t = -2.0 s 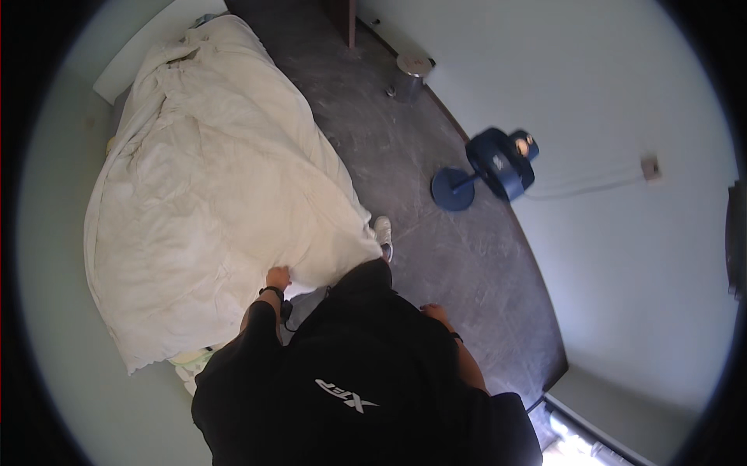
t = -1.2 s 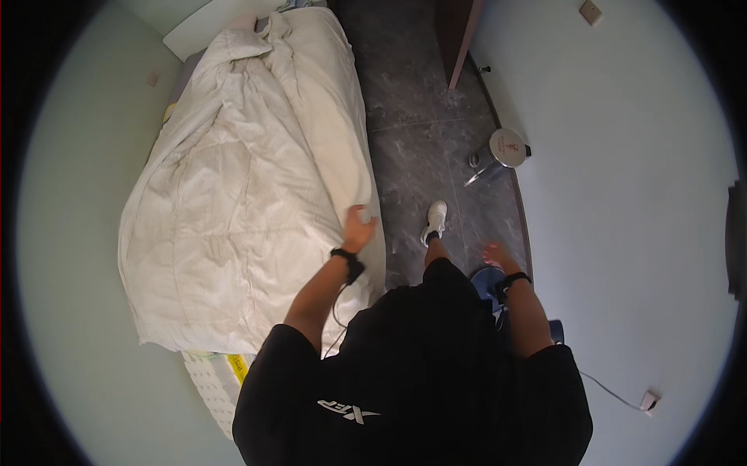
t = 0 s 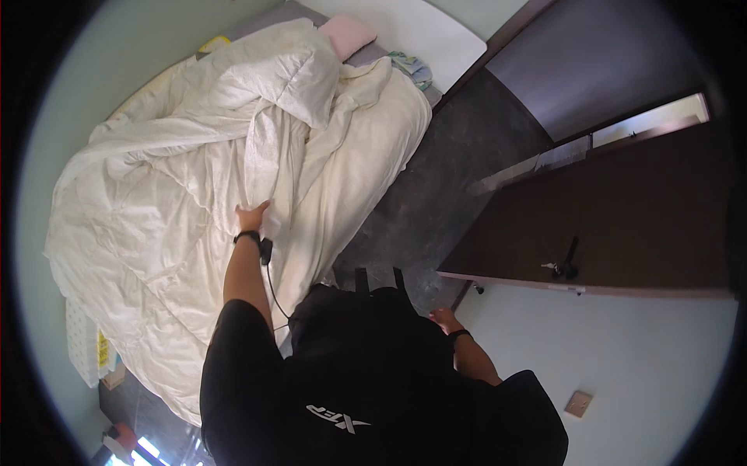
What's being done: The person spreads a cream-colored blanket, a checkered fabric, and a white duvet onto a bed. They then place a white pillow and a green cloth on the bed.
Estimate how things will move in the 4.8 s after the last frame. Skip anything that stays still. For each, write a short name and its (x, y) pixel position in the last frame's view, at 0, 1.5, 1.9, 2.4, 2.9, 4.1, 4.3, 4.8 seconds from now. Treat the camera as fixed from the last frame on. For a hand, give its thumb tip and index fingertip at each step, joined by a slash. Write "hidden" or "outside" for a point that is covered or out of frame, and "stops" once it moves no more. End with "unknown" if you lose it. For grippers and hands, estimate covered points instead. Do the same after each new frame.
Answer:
white quilted duvet: (181, 204) (202, 190) (235, 179) (246, 178) (236, 153) (220, 164) (219, 160) (263, 146)
left hand: (267, 203)/(240, 206) (322, 97)/(291, 107) (378, 135)/(363, 139) (396, 155)/(388, 159) (391, 151)/(380, 155) (311, 110)/(313, 118) (315, 116)/(325, 117) (414, 141)/(402, 136)
right hand: (430, 307)/(429, 306) (345, 115)/(346, 121) outside (368, 111)/(337, 93) outside (370, 90)/(372, 111) (356, 78)/(345, 90) (439, 90)/(440, 91)

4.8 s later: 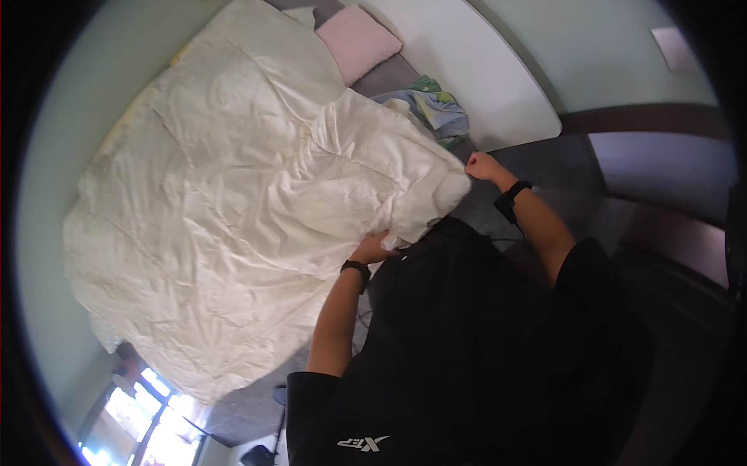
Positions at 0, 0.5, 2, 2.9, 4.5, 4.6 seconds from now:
white quilted duvet: (245, 192) (256, 203) (194, 236) stops
blue and green checkered pillowcase: (432, 112) (417, 98) (316, 246) (310, 258) (313, 250) (316, 246)
left hand: (400, 253)/(392, 232) (392, 243)/(387, 248) (346, 300)/(347, 301) (348, 291)/(348, 287) (331, 293)/(327, 284) (325, 294)/(323, 288)
right hand: (466, 168)/(468, 169) (430, 113)/(429, 95) (332, 200)/(324, 192) (333, 217)/(311, 206) (329, 215)/(300, 206) (315, 217)/(283, 211)

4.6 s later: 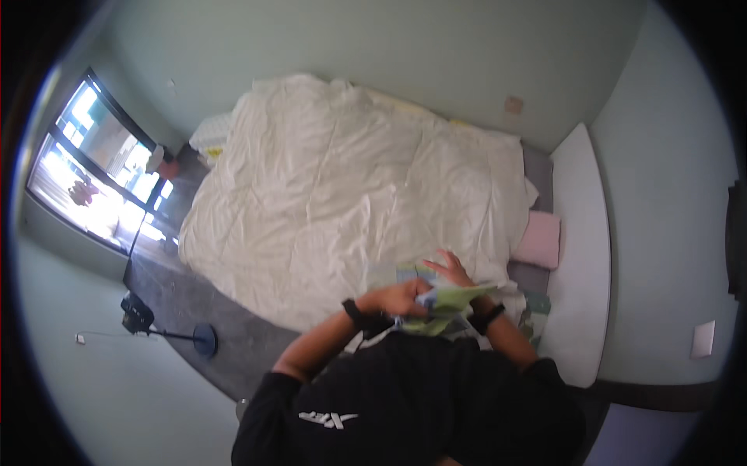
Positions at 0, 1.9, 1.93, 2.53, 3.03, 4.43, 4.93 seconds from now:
blue and green checkered pillowcase: (438, 301) (359, 199) (361, 199) (384, 212) stops
green ruffled pillowcase: (535, 317) (535, 317) (535, 317) (535, 317) (535, 317) (535, 317) (557, 310)
left hand: (424, 318)/(424, 315) (291, 201)/(280, 203) (293, 214)/(286, 218) (316, 225)/(306, 221) (285, 206)/(286, 207) (418, 353)/(414, 351) (469, 328)/(473, 314)
right hand: (436, 296)/(431, 272) (432, 237)/(433, 240) (419, 247)/(424, 248) (464, 249)/(464, 247) (455, 271)/(458, 274) (497, 343)/(505, 340) (564, 312)/(567, 310)

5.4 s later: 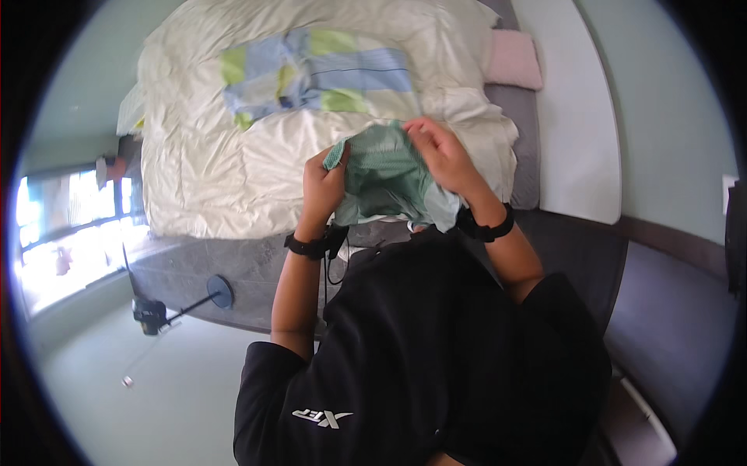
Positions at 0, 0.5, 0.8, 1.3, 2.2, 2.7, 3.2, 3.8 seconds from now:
green ruffled pillowcase: (388, 177) (242, 236) (226, 253) (201, 211) (246, 177) (251, 190) (271, 96) (283, 93)
left hand: (347, 152)/(344, 162) (216, 266)/(222, 272) (215, 275)/(185, 268) (177, 268)/(179, 270) (203, 241)/(205, 235) (178, 190)/(174, 195) (180, 99)/(173, 92) (214, 194)/(214, 187)
right hand: (412, 137)/(408, 140) (216, 239)/(213, 236) (172, 269)/(169, 266) (131, 165)/(130, 169) (182, 155)/(173, 135) (320, 156)/(320, 151) (375, 49)/(395, 38) (347, 223)/(356, 219)

